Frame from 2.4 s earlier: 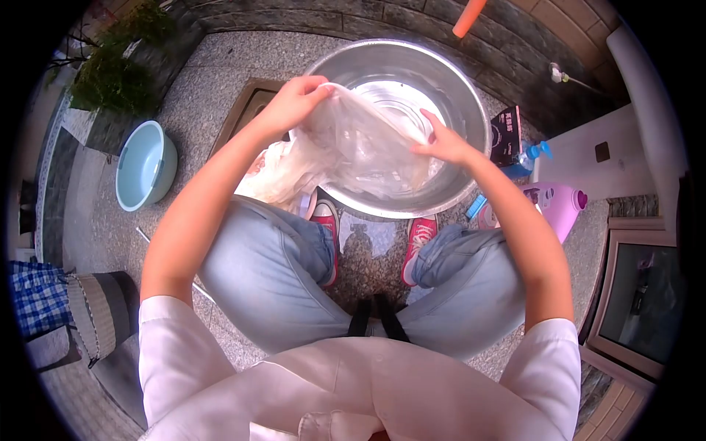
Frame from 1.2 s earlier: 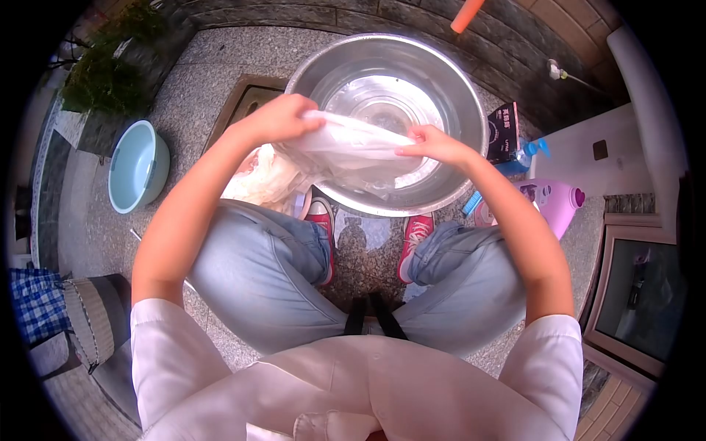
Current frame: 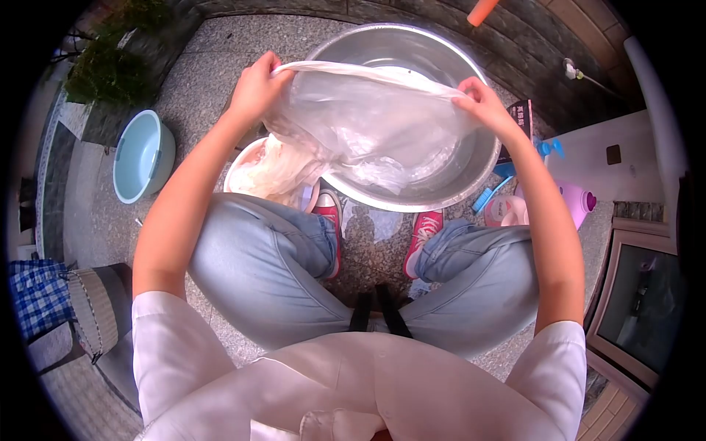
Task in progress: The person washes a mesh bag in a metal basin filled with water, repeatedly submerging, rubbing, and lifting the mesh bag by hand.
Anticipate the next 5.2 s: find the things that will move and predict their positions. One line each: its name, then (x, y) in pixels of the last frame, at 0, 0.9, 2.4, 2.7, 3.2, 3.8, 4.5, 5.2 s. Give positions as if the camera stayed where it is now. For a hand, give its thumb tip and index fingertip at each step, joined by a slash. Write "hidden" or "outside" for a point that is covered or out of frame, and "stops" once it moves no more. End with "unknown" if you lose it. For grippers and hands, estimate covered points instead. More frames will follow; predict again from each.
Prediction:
white mesh bag: (351, 123) (360, 158) (370, 108) (369, 116) (367, 140) (366, 162) (334, 169) (335, 132)
left hand: (292, 72)/(278, 74) (331, 163)/(337, 163) (305, 37)/(305, 30) (311, 63)/(308, 67) (336, 113)/(339, 83) (332, 188)/(341, 177) (293, 162)/(304, 151) (268, 108)/(271, 116)
right hand: (456, 94)/(461, 97) (404, 171)/(402, 166) (481, 58)/(477, 68) (479, 59)/(472, 69) (457, 87)/(451, 90) (429, 187)/(428, 179) (411, 149)/(401, 145) (467, 80)/(460, 75)

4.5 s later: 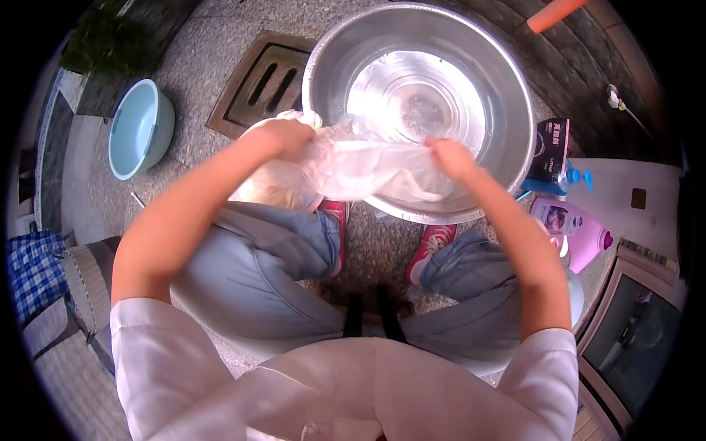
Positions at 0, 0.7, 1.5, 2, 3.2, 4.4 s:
white mesh bag: (347, 168) (355, 131) (358, 172) (362, 183) (347, 176) (334, 140)
left hand: (302, 159)/(315, 144) (274, 94)/(279, 103) (341, 215)/(338, 212) (352, 174)/(347, 171) (338, 169)/(350, 157) (299, 107)/(278, 103)
right hand: (438, 153)/(426, 147) (519, 95)/(511, 86) (394, 211)/(392, 204) (384, 211)/(373, 203) (450, 181)/(458, 171) (458, 124)/(463, 119)

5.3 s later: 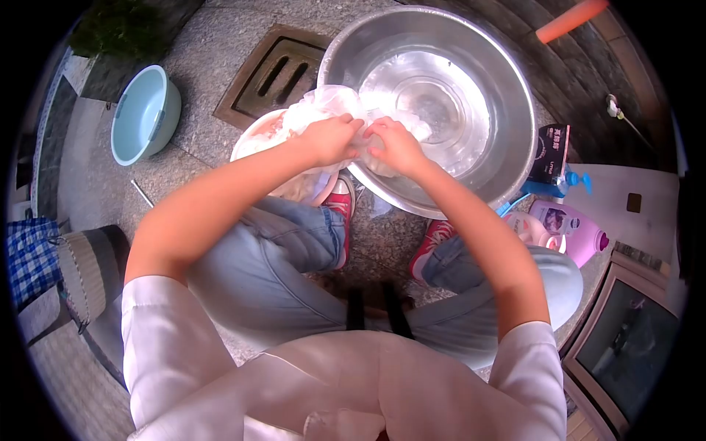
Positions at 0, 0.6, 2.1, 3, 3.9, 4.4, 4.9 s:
white mesh bag: (347, 116) (363, 145) (424, 146) (439, 103) (390, 135) (408, 114) (434, 119)
left hand: (355, 154)/(360, 131) (378, 120)/(390, 135) (496, 71)/(505, 76) outside/(351, 7) (396, 143)/(390, 134) (386, 47)/(380, 64) (403, 44)/(394, 51)
right hand: (373, 148)/(370, 136) (416, 171)/(406, 153) (504, 154)/(494, 163) (581, 125)/(582, 134) (444, 155)/(442, 155) (510, 115)/(512, 110) (597, 121)/(584, 116)

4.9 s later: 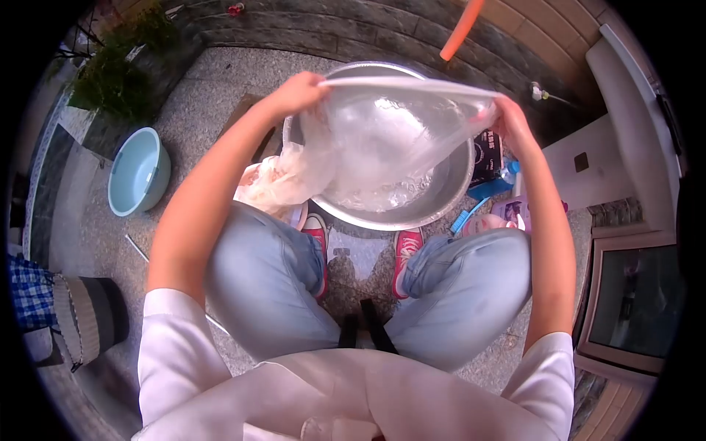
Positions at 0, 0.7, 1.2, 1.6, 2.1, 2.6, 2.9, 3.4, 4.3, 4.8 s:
white mesh bag: (364, 138) (367, 137) (356, 139) (355, 172) (356, 182) (356, 154) (357, 139) (351, 148) (352, 169) (352, 174)
left hand: (332, 89)/(329, 97) (352, 78)/(342, 93) (324, 106)/(332, 102) (347, 176)/(360, 165) (344, 177)/(349, 179) (345, 124)/(366, 93) (338, 96)/(328, 103) (330, 106)/(338, 96) (347, 186)/(357, 179) (343, 159)/(353, 157)
right hand: (495, 97)/(483, 98) (466, 103)/(462, 105) (446, 126)/(452, 127) (403, 168)/(397, 155) (414, 185)/(410, 184) (442, 141)/(447, 126) (469, 104)/(458, 107) (437, 148)/(425, 127) (388, 186)/(381, 179) (402, 166)/(393, 163)

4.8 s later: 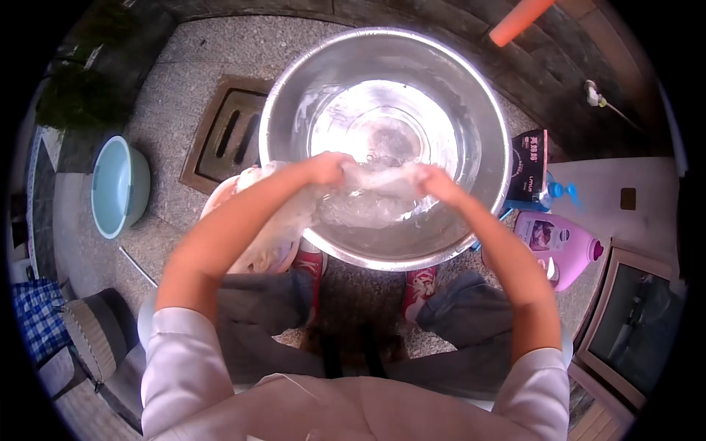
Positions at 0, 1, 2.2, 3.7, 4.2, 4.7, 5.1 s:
white mesh bag: (353, 193) (359, 215) (359, 191) (350, 206) (340, 216) (362, 218) (362, 205)
left hand: (341, 175)/(355, 167) (323, 181)/(308, 137) (331, 203)/(342, 196) (288, 83)/(292, 61) (311, 123)/(323, 108) (334, 219)/(359, 176) (345, 218)/(343, 205)
right hand: (420, 182)/(408, 175) (557, 127)/(532, 117) (416, 208)/(402, 180) (593, 132)/(604, 79) (496, 195)/(495, 160) (440, 232)/(435, 184) (410, 228)/(408, 212)

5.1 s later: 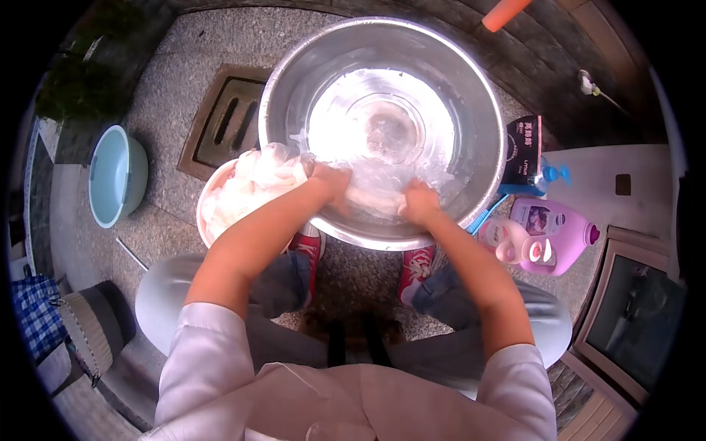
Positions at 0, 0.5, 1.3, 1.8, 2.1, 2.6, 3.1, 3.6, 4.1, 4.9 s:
white mesh bag: (359, 187) (351, 150) (318, 163) (336, 179) (342, 186) (348, 180) (352, 173) (324, 183) (301, 203) (334, 173)
left hand: (342, 199)/(340, 187) (363, 95)/(347, 91) (288, 53)/outside (300, 147)/(309, 140) (319, 207)/(320, 190) (340, 188)/(338, 177) (337, 130)/(341, 120) (269, 90)/(270, 59) (306, 113)/(272, 79) (316, 141)/(312, 100)
right hand: (407, 210)/(404, 194) (463, 104)/(458, 87) unknown

